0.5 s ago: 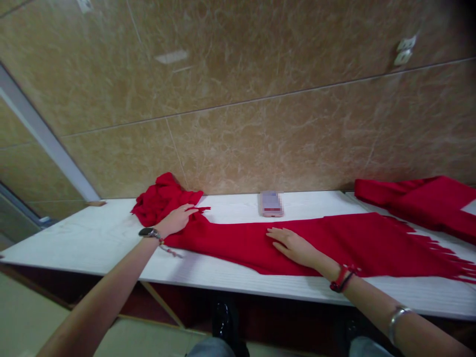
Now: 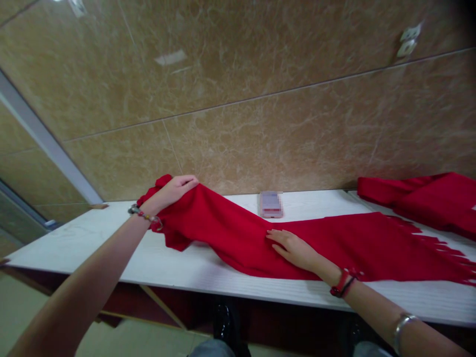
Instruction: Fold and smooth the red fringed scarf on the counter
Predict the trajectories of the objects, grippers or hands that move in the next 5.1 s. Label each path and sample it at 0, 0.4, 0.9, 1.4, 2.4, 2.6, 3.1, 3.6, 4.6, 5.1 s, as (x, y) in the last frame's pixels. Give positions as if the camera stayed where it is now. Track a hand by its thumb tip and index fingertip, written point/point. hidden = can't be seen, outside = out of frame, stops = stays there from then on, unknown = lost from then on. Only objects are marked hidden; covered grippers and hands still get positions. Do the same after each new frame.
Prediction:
left hand: (190, 187)/(190, 194) (199, 202)/(197, 205) (189, 234)/(203, 229) (161, 228)/(172, 217) (168, 228)/(175, 217) (164, 207)/(172, 195) (139, 182)/(142, 176) (157, 212)/(157, 207) (251, 240)/(252, 227) (249, 244)/(249, 229)
right hand: (272, 245)/(263, 238) (274, 243)/(264, 238) (273, 242)/(264, 238) (275, 242)/(265, 237) (274, 244)/(266, 239) (274, 244)/(266, 240) (275, 242)/(267, 239) (277, 243)/(268, 239) (282, 237)/(279, 223) (310, 234)/(308, 220)

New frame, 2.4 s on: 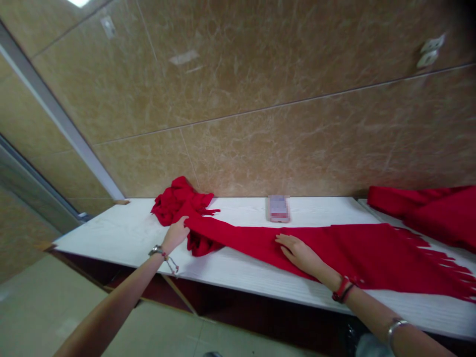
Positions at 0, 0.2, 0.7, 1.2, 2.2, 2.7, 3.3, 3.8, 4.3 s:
left hand: (186, 228)/(191, 217) (183, 209)/(190, 199) (162, 187)/(165, 182) (177, 213)/(176, 209) (260, 243)/(261, 230) (258, 246)/(258, 232) (268, 241)/(267, 228) (282, 226)/(283, 224) (287, 214)/(291, 214)
right hand: (281, 248)/(273, 243) (281, 248)/(273, 243) (282, 246)/(275, 242) (284, 247)/(276, 243) (289, 242)/(286, 228) (317, 241)/(315, 227) (340, 237)/(336, 224) (343, 223)/(338, 224) (347, 221)/(343, 221)

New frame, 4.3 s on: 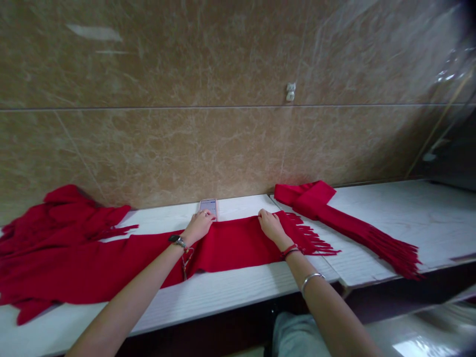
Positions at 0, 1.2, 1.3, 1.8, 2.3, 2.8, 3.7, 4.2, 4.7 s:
red fringed scarf: (193, 252) (193, 247) (194, 247) (192, 248) (193, 246) (190, 250) (186, 258) (186, 258) (190, 256)
left hand: (214, 220)/(218, 219) (252, 226)/(258, 218) (255, 234)/(258, 224) (252, 237)/(252, 224) (253, 238)/(253, 224) (247, 244)/(249, 229) (186, 247)/(190, 232) (196, 254)/(198, 238) unknown
right hand: (261, 217)/(259, 217) (268, 215)/(263, 212) (266, 219)/(261, 215) (262, 226)/(257, 217) (272, 222)/(270, 212) (271, 224)/(269, 216) (231, 236)/(229, 221) (237, 248)/(233, 237) (278, 227)/(273, 221)

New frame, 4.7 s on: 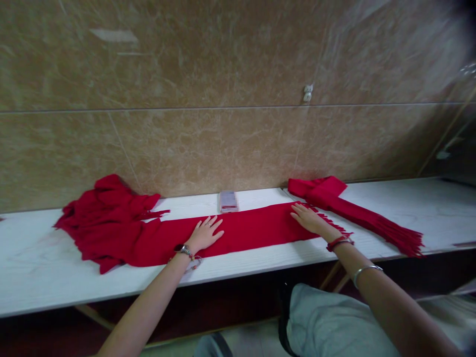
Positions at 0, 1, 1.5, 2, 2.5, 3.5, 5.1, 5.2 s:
right hand: (292, 214)/(287, 209) (280, 212)/(278, 206) (288, 210)/(287, 206) (279, 212)/(277, 206) (281, 209)/(281, 206) unknown

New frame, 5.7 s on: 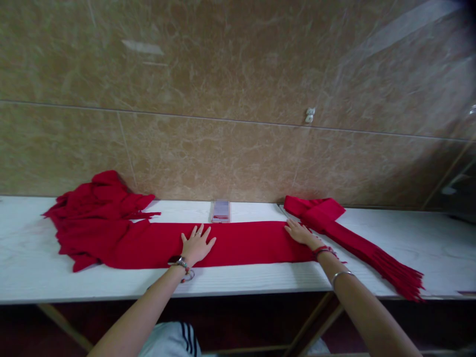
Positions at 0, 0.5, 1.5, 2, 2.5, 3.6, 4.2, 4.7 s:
red fringed scarf: (205, 245) (204, 245) (203, 244) (204, 245) (204, 245) (204, 245) (215, 233) (253, 232)
right hand: (287, 228)/(283, 226) (244, 246)/(242, 234) (256, 240)/(253, 231) (266, 232)/(264, 223) (281, 227)/(282, 221) (217, 261)/(216, 265) (231, 251)/(228, 253) (312, 234)/(299, 228)

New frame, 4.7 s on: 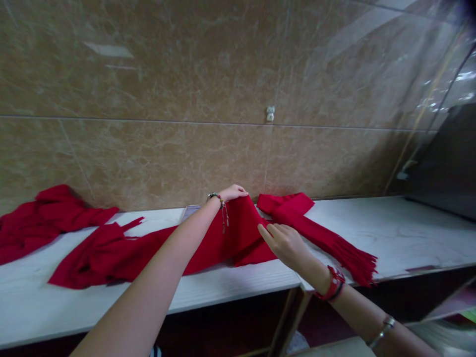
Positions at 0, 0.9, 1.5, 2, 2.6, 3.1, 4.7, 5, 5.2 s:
red fringed scarf: (216, 238) (197, 245) (189, 248) (190, 250) (190, 252) (189, 251) (180, 256) (175, 255) (174, 257)
left hand: (248, 195)/(247, 199) (264, 217)/(264, 217) (243, 245)/(246, 233) (245, 246)/(239, 228) (245, 247)/(239, 229) (245, 247)/(239, 229) (102, 233)/(111, 224) unknown
right hand: (268, 234)/(258, 230) (274, 257)/(266, 241) (286, 267)/(276, 247) (251, 231)/(250, 223) (257, 230)/(257, 223) (252, 236)/(248, 230) (190, 260)/(189, 249) stops

